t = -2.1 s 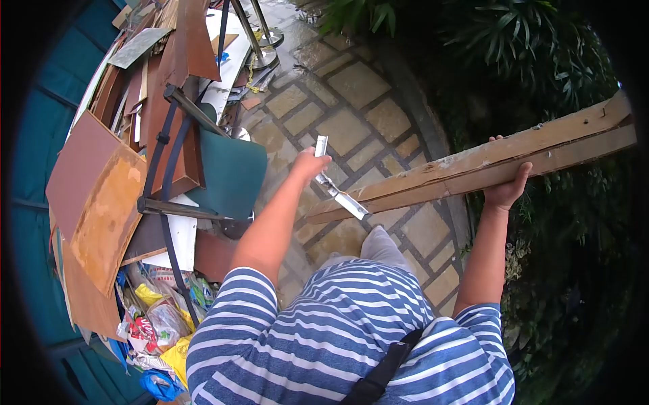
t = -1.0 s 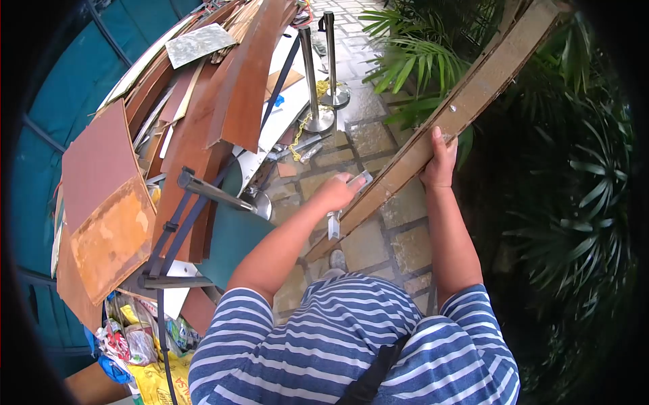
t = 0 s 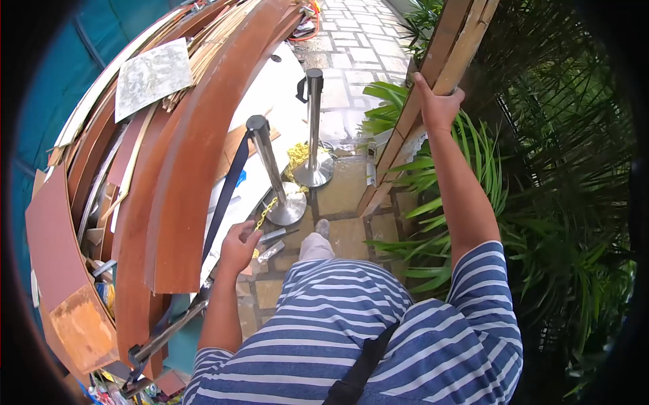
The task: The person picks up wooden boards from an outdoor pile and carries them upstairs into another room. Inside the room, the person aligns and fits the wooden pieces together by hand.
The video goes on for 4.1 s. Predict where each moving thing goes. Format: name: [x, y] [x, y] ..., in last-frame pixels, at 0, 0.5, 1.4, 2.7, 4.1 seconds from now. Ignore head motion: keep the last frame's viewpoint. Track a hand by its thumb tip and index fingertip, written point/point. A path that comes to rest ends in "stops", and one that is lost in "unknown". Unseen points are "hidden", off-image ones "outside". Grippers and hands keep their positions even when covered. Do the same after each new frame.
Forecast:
thick worn wooden beam: [428, 89] [417, 25] outside outside hidden
left hand: [259, 235]/[252, 226] [397, 2]/outside outside outside outside
right hand: [416, 77]/[449, 86] [402, 31]/[420, 33] outside outside unknown

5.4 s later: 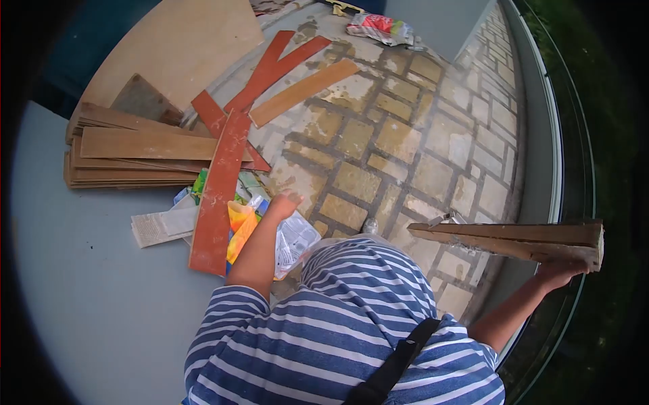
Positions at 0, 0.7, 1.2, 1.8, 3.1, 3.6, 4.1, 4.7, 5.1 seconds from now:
thick worn wooden beam: [517, 242] outside outside outside outside outside outside outside outside
left hand: [303, 197]/[294, 191] [279, 47]/[272, 53] [265, 41]/[259, 49] outside outside outside outside outside outside
right hand: [588, 272]/[584, 250] outside outside outside outside outside outside outside outside

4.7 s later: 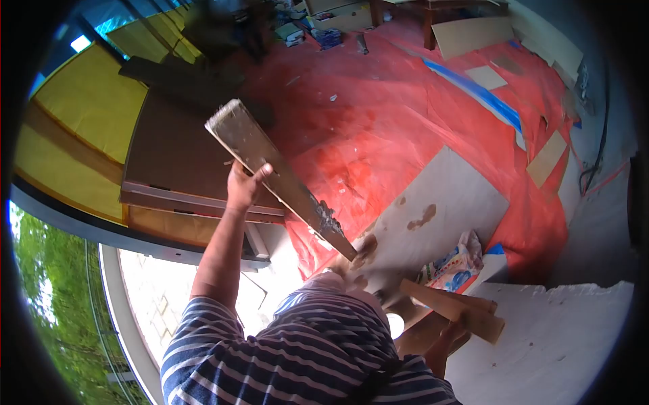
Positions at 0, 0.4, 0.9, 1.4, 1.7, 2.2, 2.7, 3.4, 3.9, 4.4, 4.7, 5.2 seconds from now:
thick worn wooden beam: [269, 170] [205, 121] [222, 113] [234, 86] [221, 57] [209, 38] [208, 36] [207, 30] [205, 28] [210, 18] [213, 14] [221, 6]
pair of light wooden planks: [454, 309] [469, 259] [447, 172] [383, 83] [354, 62] [323, 49] [298, 34] [270, 31] [259, 31] [250, 27] [256, 26] [257, 15]
left hand: [270, 166]/[257, 155] [204, 117]/[193, 117] [229, 111]/[216, 115] [238, 84]/[226, 88] [224, 54]/[214, 61] [209, 36]/[203, 40] [210, 34]/[203, 38] [206, 29]/[202, 31] [204, 27]/[201, 29] [210, 17]/[207, 19] [213, 13]/[210, 14] [220, 5]/[218, 6]
right hand: [467, 310]/[466, 310] [462, 254]/[474, 250] [437, 169]/[443, 167] [373, 78]/[376, 76] [345, 55]/[346, 54] [315, 46]/[317, 47] [291, 31]/[292, 32] [264, 30]/[266, 30] [253, 29]/[256, 29] [245, 26]/[247, 26] [250, 26]/[251, 27] [253, 14]/[256, 14]

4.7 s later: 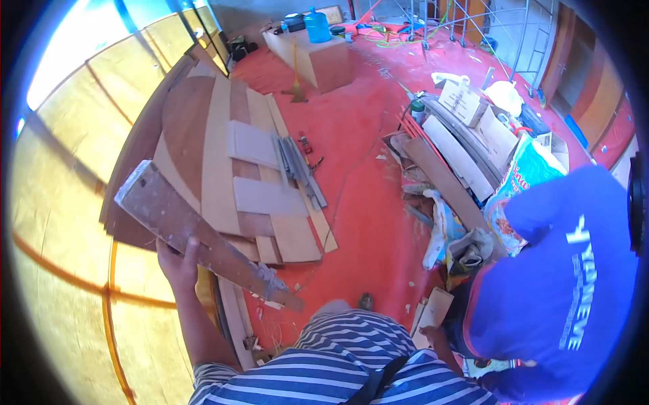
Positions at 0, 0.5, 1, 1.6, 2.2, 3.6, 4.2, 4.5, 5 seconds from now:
thick worn wooden beam: [198, 235] [257, 69] [304, 25] [343, 12] [405, 2] [543, 51] [567, 68] [571, 70] [576, 75]
pair of light wooden planks: [431, 317] [428, 204] [416, 140] [406, 81] [425, 64] [502, 66] [549, 97] [572, 110] [585, 119]
left hand: [195, 237]/[170, 224] [248, 59]/[237, 58] [300, 15]/[293, 14] [343, 8]/[338, 6] [405, 1]/outside [543, 50]/[545, 51] [567, 68]/[567, 67] [571, 70]/[570, 68] [576, 75]/[575, 73]
right hand: [419, 330]/[420, 329] [421, 205]/[427, 204] [409, 140]/[413, 143] [402, 79]/[405, 84] [419, 61]/[420, 65] [508, 69]/[507, 74] [544, 91]/[543, 94] [570, 106]/[570, 111] [583, 116]/[584, 121]

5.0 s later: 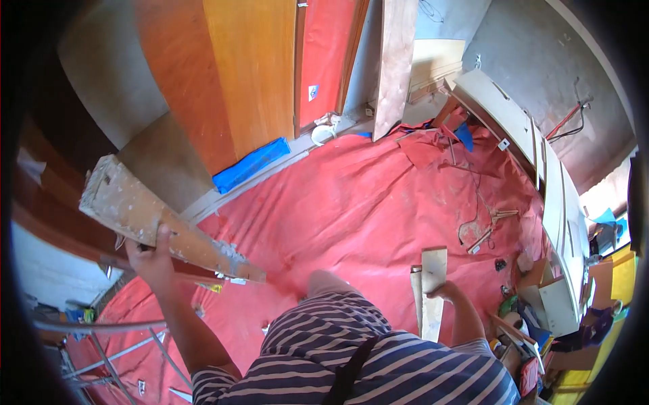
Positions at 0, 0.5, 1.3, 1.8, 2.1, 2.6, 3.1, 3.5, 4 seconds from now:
thick worn wooden beam: [162, 228] [126, 145] [93, 111] [108, 84] [123, 65] [164, 34] [210, 11] outside outside
pair of light wooden planks: [431, 292] [340, 188] [232, 149] [226, 149] [206, 149] [201, 127] [243, 75] [275, 53] [328, 36]
left hand: [164, 228]/[144, 220] [107, 132]/[95, 144] [95, 109]/[89, 111] [110, 86]/[105, 84] [124, 66]/[121, 65] [165, 34]/[162, 32] [211, 13]/[207, 10] outside outside
right hand: [427, 298]/[429, 289] [332, 189]/[339, 191] [233, 155]/[238, 154] [227, 154]/[231, 157] [197, 154]/[203, 155] [189, 131]/[195, 132] [231, 77]/[235, 79] [269, 53]/[272, 55] [326, 35]/[328, 37]

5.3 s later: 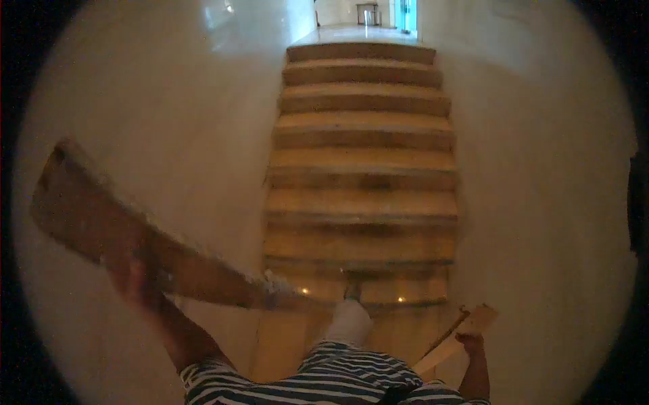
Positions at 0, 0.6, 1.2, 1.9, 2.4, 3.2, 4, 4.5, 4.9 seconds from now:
thick worn wooden beam: [142, 253] [249, 24] outside outside outside outside outside outside outside
pair of light wooden planks: [461, 336] [490, 209] [475, 82] [456, 10] outside outside outside outside outside
left hand: [129, 267]/[113, 241] [240, 9]/[220, 9] outside outside outside outside outside outside outside
right hand: [458, 337]/[462, 331] [483, 213]/[490, 207] [474, 81]/[476, 83] [452, 10]/[454, 12] outside outside outside outside outside

